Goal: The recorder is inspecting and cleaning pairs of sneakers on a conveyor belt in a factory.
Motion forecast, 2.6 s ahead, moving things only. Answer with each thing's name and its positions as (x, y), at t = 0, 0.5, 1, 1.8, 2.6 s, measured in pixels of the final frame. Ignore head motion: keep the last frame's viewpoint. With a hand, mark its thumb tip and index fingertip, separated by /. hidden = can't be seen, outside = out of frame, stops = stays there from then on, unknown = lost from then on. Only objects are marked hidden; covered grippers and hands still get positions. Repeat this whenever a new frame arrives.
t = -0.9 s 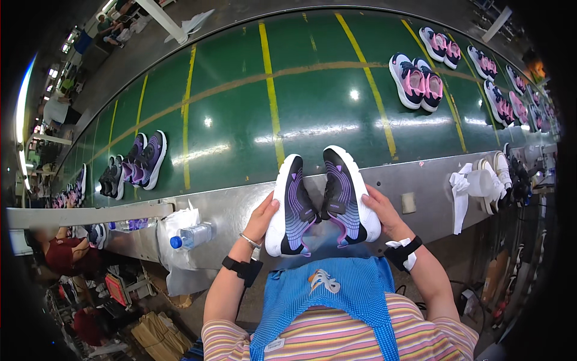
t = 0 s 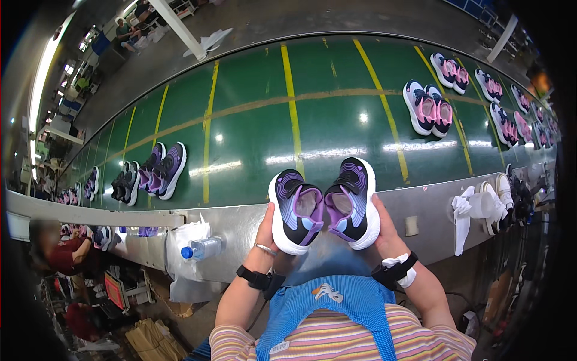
black and purple sneaker: (352, 204) (340, 201) (335, 208) (336, 208) (334, 213)
left hand: (271, 202)/(288, 198) (272, 205)/(300, 203) (274, 212)/(295, 211) (283, 224)/(283, 217) (330, 241)/(339, 218)
right hand: (374, 195)/(359, 194) (360, 206)/(341, 204) (353, 214)/(337, 208) (352, 224)/(350, 216) (346, 201)/(342, 197)

